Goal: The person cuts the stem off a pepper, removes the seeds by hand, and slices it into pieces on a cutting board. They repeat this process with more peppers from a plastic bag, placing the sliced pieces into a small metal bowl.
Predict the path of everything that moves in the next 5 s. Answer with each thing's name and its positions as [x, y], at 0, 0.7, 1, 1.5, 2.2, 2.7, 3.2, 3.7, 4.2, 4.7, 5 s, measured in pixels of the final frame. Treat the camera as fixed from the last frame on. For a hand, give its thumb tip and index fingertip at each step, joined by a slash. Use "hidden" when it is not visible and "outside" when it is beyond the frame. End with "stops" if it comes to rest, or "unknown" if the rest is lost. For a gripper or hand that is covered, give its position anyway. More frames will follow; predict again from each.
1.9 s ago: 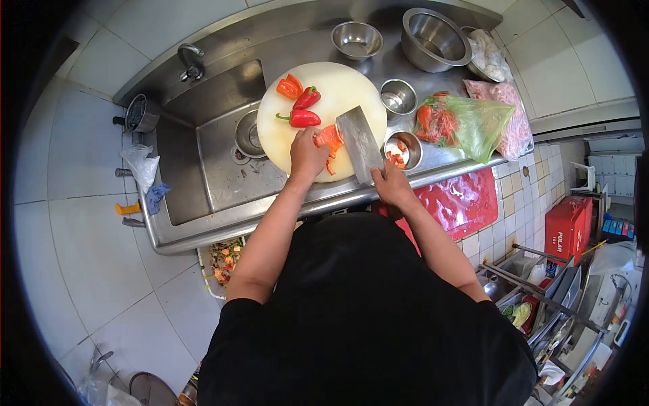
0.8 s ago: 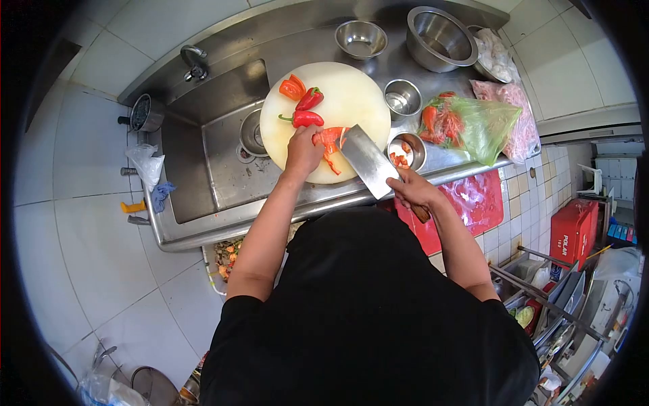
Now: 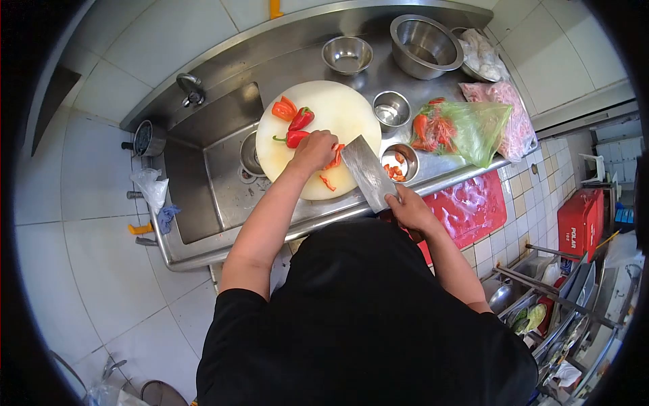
cleaver with wooden handle: [369, 174] [360, 166] [357, 159] [372, 159] [371, 156] [375, 169] [388, 160] [382, 167] [363, 151] [352, 164] [335, 163]
broad orange-red pepper piece: [334, 155] [320, 146] [319, 134] [320, 137] [320, 137] [308, 150] [343, 117] [332, 115] stops
red pepper with long green stem: [296, 138] [296, 138] [296, 138] [296, 138] [296, 138] [296, 138] [296, 138] [304, 138] [320, 150] [325, 162] [323, 161]
left hand: [333, 150]/[332, 148] [315, 131]/[320, 128] [313, 127]/[319, 123] [320, 189]/[325, 182] [305, 184]/[300, 166] [295, 146]/[300, 140] [325, 115]/[331, 110] [300, 146]/[293, 130] [313, 152]/[306, 152] [326, 175]/[319, 157] [328, 172]/[320, 157]
right hand: [386, 195]/[390, 197] [376, 189]/[382, 190] [374, 183]/[380, 182] [386, 185]/[386, 188] [382, 180]/[382, 183] [386, 195]/[385, 197] [397, 187]/[394, 189] [399, 195]/[396, 195] [382, 180]/[384, 175] [377, 194]/[381, 191] [367, 193]/[371, 189]

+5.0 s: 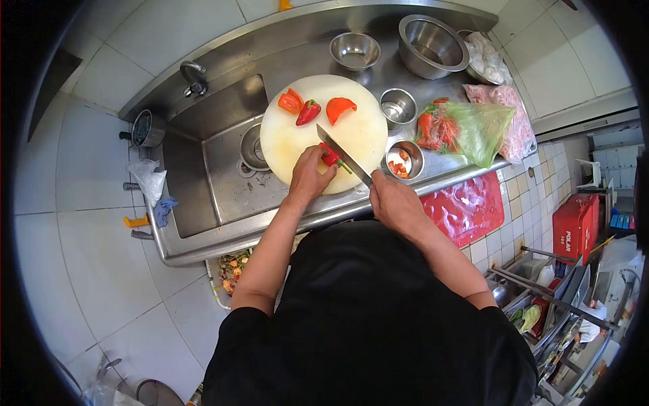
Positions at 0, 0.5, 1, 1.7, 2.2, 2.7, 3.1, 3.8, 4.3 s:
cleaver with wooden handle: [345, 156] [345, 158] [338, 154] [366, 162] [378, 114] [369, 103] [360, 105] stops
stemless red pepper half: hidden hidden hidden [334, 141] [339, 146] [325, 136] [320, 141] [316, 154] [298, 169]
left hand: [334, 167]/[326, 151] [336, 166]/[329, 152] [337, 168]/[330, 152] [312, 166]/[304, 152] [328, 143]/[329, 138] [313, 138]/[312, 132] [306, 140]/[308, 139] [308, 158]/[308, 150] [284, 171]/[289, 162]
right hand: [375, 188]/[379, 184] [377, 188]/[382, 183] [373, 184]/[373, 181] [390, 195]/[393, 188] [396, 158]/[400, 142] [384, 148]/[386, 131] [366, 142]/[363, 125] [312, 161]/[321, 151] [295, 172]/[298, 174]

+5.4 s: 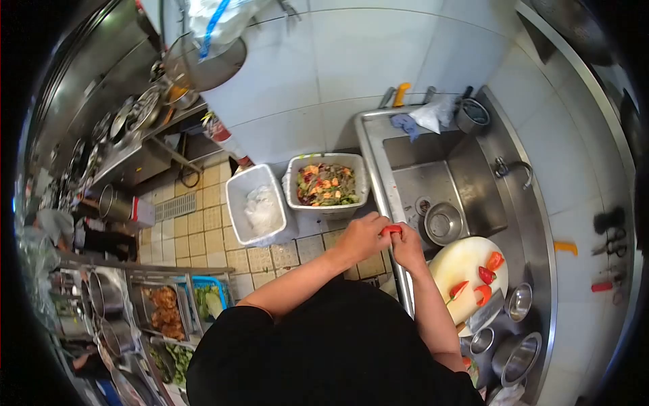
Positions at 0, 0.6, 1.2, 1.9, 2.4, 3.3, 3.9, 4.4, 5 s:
cleaver with wooden handle: [485, 311] hidden hidden hidden hidden hidden hidden hidden [470, 316]
stemless red pepper half: [391, 230] [295, 161] [271, 168] [265, 143] [294, 148] [301, 139] [338, 152] [398, 235] [446, 278]
left hand: [387, 233]/[386, 226] [284, 160]/[286, 159] [267, 166]/[263, 169] [264, 148]/[261, 144] [285, 151]/[281, 147] [286, 143]/[286, 138] [325, 147]/[329, 146] [393, 225]/[392, 221] [440, 269]/[438, 266]
right hand: [394, 229]/[390, 229] [325, 150]/[329, 131] [279, 162]/[275, 160] [299, 141]/[300, 135] [306, 154]/[303, 157] [320, 148]/[321, 148] [343, 161]/[349, 156] [454, 323]/[463, 326] [444, 337]/[448, 338]

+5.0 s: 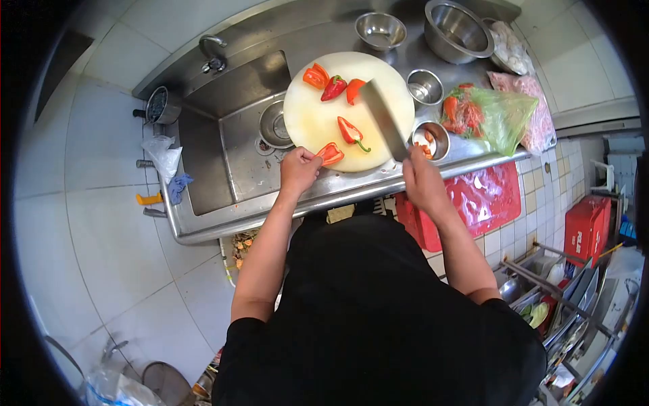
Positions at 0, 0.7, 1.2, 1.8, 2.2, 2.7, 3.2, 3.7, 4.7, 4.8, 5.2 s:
cleaver with wooden handle: [383, 120] [351, 159] [350, 158] [380, 149] [378, 160] [364, 158] [352, 149] [373, 154] [491, 168] [488, 173] [420, 159]
red pepper with long green stem: [350, 131] [350, 131] [350, 131] [350, 131] [350, 131] [350, 131] [350, 131] [350, 131] [350, 131] [371, 111] [361, 130]
stemless red pepper half: [330, 154] [333, 155] [328, 160] [319, 131] [324, 138] [328, 142] [324, 146] [312, 121] [317, 117] stops
left hand: [320, 160]/[316, 163] [319, 159]/[315, 165] [319, 163]/[313, 167] [309, 135]/[302, 130] [321, 131]/[320, 122] [320, 142]/[317, 133] [316, 147]/[315, 141] [306, 125]/[304, 116] [413, 123]/[411, 114] [377, 109]/[375, 100] [365, 136]/[357, 125]
right hand: [406, 165]/[409, 156] [383, 194]/[387, 188] [378, 194]/[382, 188] [402, 187]/[405, 181] [403, 195]/[405, 188] [387, 192]/[390, 186] [377, 185]/[381, 180] [396, 191]/[401, 186] [483, 202]/[480, 203] [479, 206]/[477, 207] [432, 199]/[433, 194]

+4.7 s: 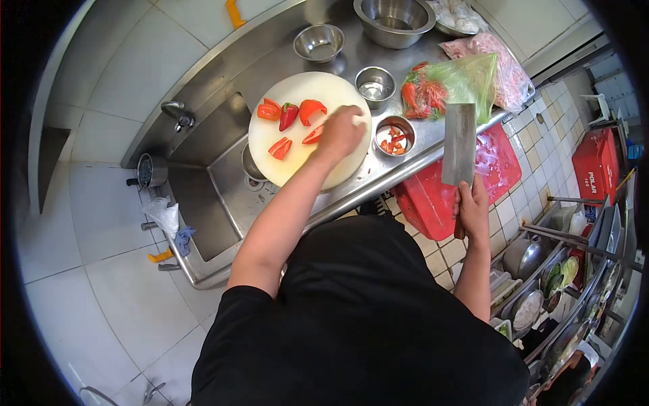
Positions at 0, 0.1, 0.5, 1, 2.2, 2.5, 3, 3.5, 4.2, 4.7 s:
cleaver with wooden handle: [458, 144] [457, 150] [382, 159] [360, 117] [334, 109] stops
red pepper with long green stem: [313, 135] [327, 126] [326, 147] [309, 166] [227, 260] [208, 299] [199, 324] [203, 338] [197, 345] [195, 347]
left hand: [367, 125]/[363, 116] [330, 123]/[327, 114] [327, 152]/[318, 143] [301, 168]/[300, 162] [229, 261]/[225, 248] [210, 300]/[205, 290] [206, 324]/[199, 321] [205, 338]/[199, 335] [199, 347]/[195, 346] [201, 343]/[197, 340]
right hand: [462, 181]/[460, 184] [459, 186]/[458, 188] [406, 195]/[407, 188] [373, 166]/[372, 141] [239, 248]/[240, 242] [221, 289]/[220, 283] [207, 308]/[204, 294] [216, 325]/[221, 321] [201, 332]/[201, 327] [199, 342]/[194, 335]

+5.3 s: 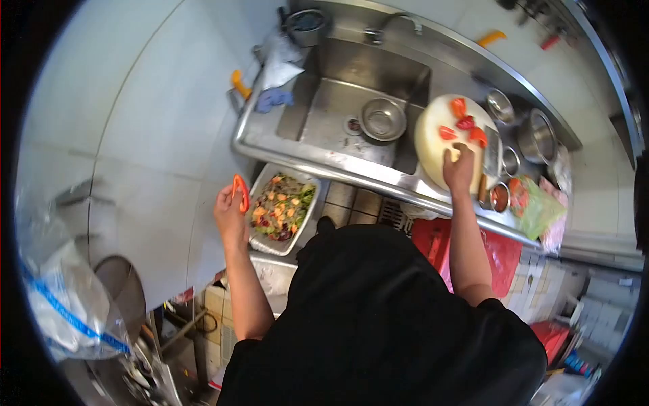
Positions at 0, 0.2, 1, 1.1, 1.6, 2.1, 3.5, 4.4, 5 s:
cleaver with wooden handle: [491, 151] [492, 150] [465, 189] [466, 189] [464, 184] [460, 191] [481, 186] [494, 187] [490, 192]
red pepper with long green stem: [240, 193] [300, 175] [441, 167] [440, 167] [440, 169] [387, 145] [455, 172] [448, 155] [456, 150]
left hand: [237, 189]/[234, 183] [303, 168]/[301, 163] [439, 163]/[439, 159] [438, 163]/[438, 158] [438, 164]/[438, 160] [388, 141]/[391, 133] [451, 172]/[446, 172] [447, 158]/[442, 151] [466, 175]/[466, 172]
right hand: [446, 151]/[454, 146] [474, 176]/[482, 169] [470, 220]/[471, 220] [471, 220]/[472, 220] [471, 211]/[472, 210] [461, 214]/[456, 211] [486, 218]/[485, 216] [494, 219]/[492, 218] [492, 221]/[491, 222]

